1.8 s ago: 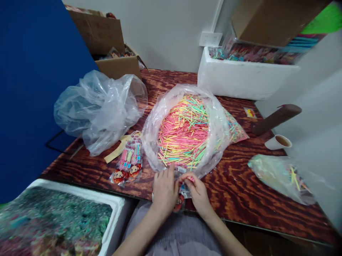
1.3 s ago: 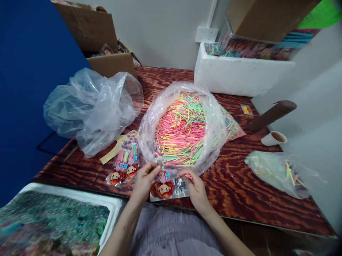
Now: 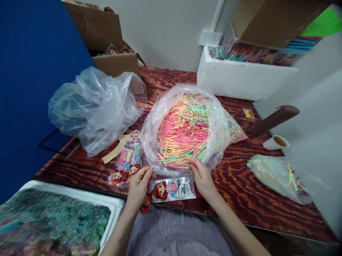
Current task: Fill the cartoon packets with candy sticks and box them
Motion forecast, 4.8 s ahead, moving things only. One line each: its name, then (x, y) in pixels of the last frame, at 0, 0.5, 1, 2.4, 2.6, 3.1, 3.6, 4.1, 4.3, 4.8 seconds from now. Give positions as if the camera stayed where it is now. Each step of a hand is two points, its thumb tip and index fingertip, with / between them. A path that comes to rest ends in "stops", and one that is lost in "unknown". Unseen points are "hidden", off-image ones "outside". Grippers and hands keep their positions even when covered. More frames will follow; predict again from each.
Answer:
cartoon girl candy packet: (148, 193) (158, 189) (161, 188) (157, 196) (157, 200) (155, 194) (133, 157) (133, 155) (133, 149) (130, 161)
bunch of pink candy sticks: (192, 163) (185, 149) (185, 150) (160, 186) (158, 195) (156, 187) (132, 153) stops
bunch of green and yellow candy sticks: hidden hidden hidden hidden hidden hidden hidden hidden (181, 144) (177, 173)
left hand: (153, 170)/(154, 173) (160, 172)/(163, 174) (166, 170)/(169, 174) (155, 166)/(157, 165) (152, 165)/(158, 164) (149, 180)/(157, 179) (126, 148)/(128, 150) (129, 149)/(125, 143) (136, 151)/(132, 143) (178, 155)/(182, 156)
right hand: (190, 165)/(187, 168) (188, 155)/(184, 156) (184, 146)/(182, 147) (163, 177)/(157, 171) (162, 184)/(161, 184) (160, 184)/(162, 191) (179, 159)/(177, 159) (180, 155)/(178, 156) (183, 147)/(183, 150) (172, 178)/(173, 177)

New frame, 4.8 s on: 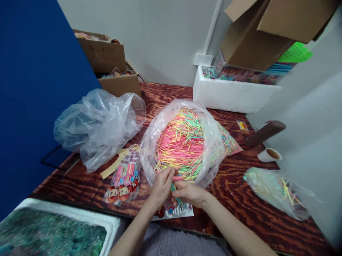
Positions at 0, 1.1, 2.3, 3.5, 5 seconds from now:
cartoon girl candy packet: (175, 210) (178, 204) (174, 201) (161, 197) (164, 199)
bunch of green and yellow candy sticks: (174, 189) (189, 193) (192, 179) (193, 162) (179, 163)
left hand: (175, 170)/(180, 172) (178, 205)/(177, 195) (168, 185)/(167, 192) (163, 176)/(163, 182) (168, 181)/(170, 188)
right hand: (169, 194)/(171, 194) (183, 191)/(179, 194) (189, 178)/(186, 179) (191, 164)/(190, 167) (179, 156)/(177, 159)

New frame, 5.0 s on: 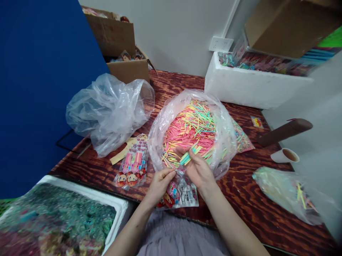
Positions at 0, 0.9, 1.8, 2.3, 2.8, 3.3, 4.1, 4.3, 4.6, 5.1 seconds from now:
cartoon girl candy packet: (172, 189) (170, 187) (156, 186) (139, 166) (138, 162) (131, 161) stops
bunch of green and yellow candy sticks: (190, 156) (177, 173) (154, 180) (141, 170) (140, 162) (131, 157) stops
bunch of multicolored candy sticks: hidden hidden hidden hidden hidden hidden (190, 145) (189, 145) (191, 145) (186, 183)
left hand: (176, 173)/(177, 179) (173, 171)/(177, 168) (153, 173)/(155, 175) (138, 162)/(139, 163) (137, 154)/(137, 156) (154, 171)/(150, 158) (179, 189)/(183, 177) (178, 178)/(182, 169) (174, 163)/(174, 151) (181, 187)/(185, 174)
right hand: (190, 149)/(187, 151) (184, 161)/(181, 155) (161, 183)/(157, 173) (179, 171)/(175, 169) (183, 167)/(181, 167) (183, 166)/(181, 166) (191, 151)/(192, 152) (190, 149)/(191, 152) (189, 151)/(191, 156) (183, 186)/(179, 187)

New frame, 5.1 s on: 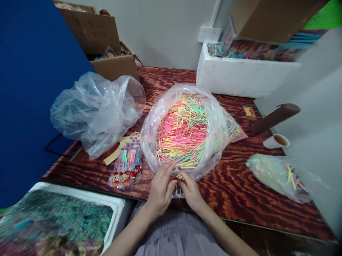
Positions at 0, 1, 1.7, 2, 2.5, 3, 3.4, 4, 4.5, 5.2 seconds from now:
cartoon girl candy packet: (178, 191) (172, 183) (153, 171) (158, 174) (156, 181) (161, 183) (162, 182) (156, 182) (132, 160) (131, 159)
bunch of multicolored candy sticks: (180, 176) (187, 170) (187, 167) (186, 166) (185, 154) (192, 147) (178, 153) (159, 172) (131, 160) (129, 158)
left hand: (174, 180)/(178, 168) (169, 179)/(166, 170) (150, 161)/(149, 162) (159, 162)/(158, 167) (159, 165)/(159, 171) (163, 169)/(165, 169) (165, 169)/(168, 170) (155, 169)/(157, 166) (126, 158)/(126, 158) (121, 160)/(122, 157)
right hand: (177, 179)/(173, 181) (182, 170)/(177, 172) (182, 167)/(178, 168) (182, 167)/(178, 168) (188, 158)/(180, 155) (189, 145)/(184, 146) (176, 148)/(173, 151) (159, 168)/(154, 168) (170, 165)/(166, 166) (185, 146)/(184, 146)

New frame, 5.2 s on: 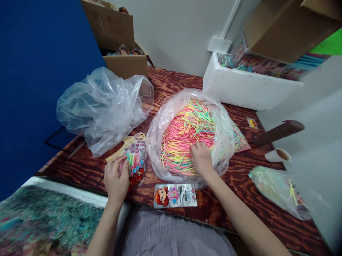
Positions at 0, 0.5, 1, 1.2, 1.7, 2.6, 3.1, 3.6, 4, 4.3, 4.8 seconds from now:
cartoon girl candy packet: (175, 196) (175, 196) (175, 196) (175, 196) (175, 196) (175, 196) (175, 196) (181, 192) (176, 190) (160, 176) (169, 187)
bunch of pink and yellow candy sticks: hidden hidden (188, 142) (185, 149) (189, 156) (190, 176) (191, 188) (196, 156) (202, 157) (195, 170) (194, 177)
left hand: (127, 162)/(128, 158) (134, 162)/(136, 159) (165, 155)/(166, 148) (177, 147)/(174, 137) (190, 146)/(194, 144) (197, 198)/(200, 178) (176, 190)/(179, 187) (178, 186)/(176, 188) (173, 179)/(171, 185) (163, 167)/(159, 164) (172, 175)/(171, 179)
right hand: (191, 152)/(190, 152) (190, 148)/(188, 148) (190, 149)/(192, 153) (186, 156)/(188, 159) (186, 163)/(188, 164) (189, 195)/(185, 179) (185, 187)/(180, 188) (195, 158)/(193, 161) (196, 156)/(192, 157) (191, 170)/(184, 171) (189, 176)/(184, 178)

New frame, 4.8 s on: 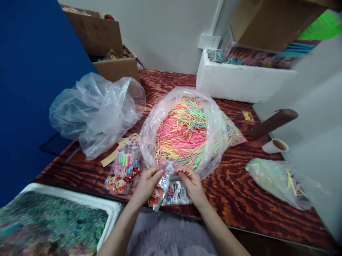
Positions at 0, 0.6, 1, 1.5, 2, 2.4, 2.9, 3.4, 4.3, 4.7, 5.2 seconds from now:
cartoon girl candy packet: (161, 184) (173, 181) (155, 182) (154, 188) (150, 188) (130, 192) (124, 187) (115, 162) (108, 162) (113, 161) (104, 164)
bunch of pink and yellow candy sticks: (185, 172) (193, 173) (190, 172) (189, 165) (176, 160) (161, 175) (139, 187) (131, 175) (120, 161) (122, 160) (116, 157)
left hand: (163, 172)/(163, 176) (165, 178)/(171, 174) (155, 167)/(154, 176) (160, 174)/(162, 176) (163, 176)/(166, 179) (157, 175)/(161, 172) (142, 174)/(145, 173) (126, 155)/(127, 155) (129, 163)/(117, 152) (129, 163)/(116, 153) (136, 165)/(131, 153)
right hand: (180, 172)/(175, 174) (188, 172)/(183, 173) (184, 172)/(181, 174) (185, 163)/(183, 163) (175, 155)/(172, 158) (172, 164)/(167, 160) (145, 181)/(139, 180) (183, 147)/(182, 146) (185, 141)/(182, 142) (189, 135)/(189, 141) (186, 141)/(180, 142)

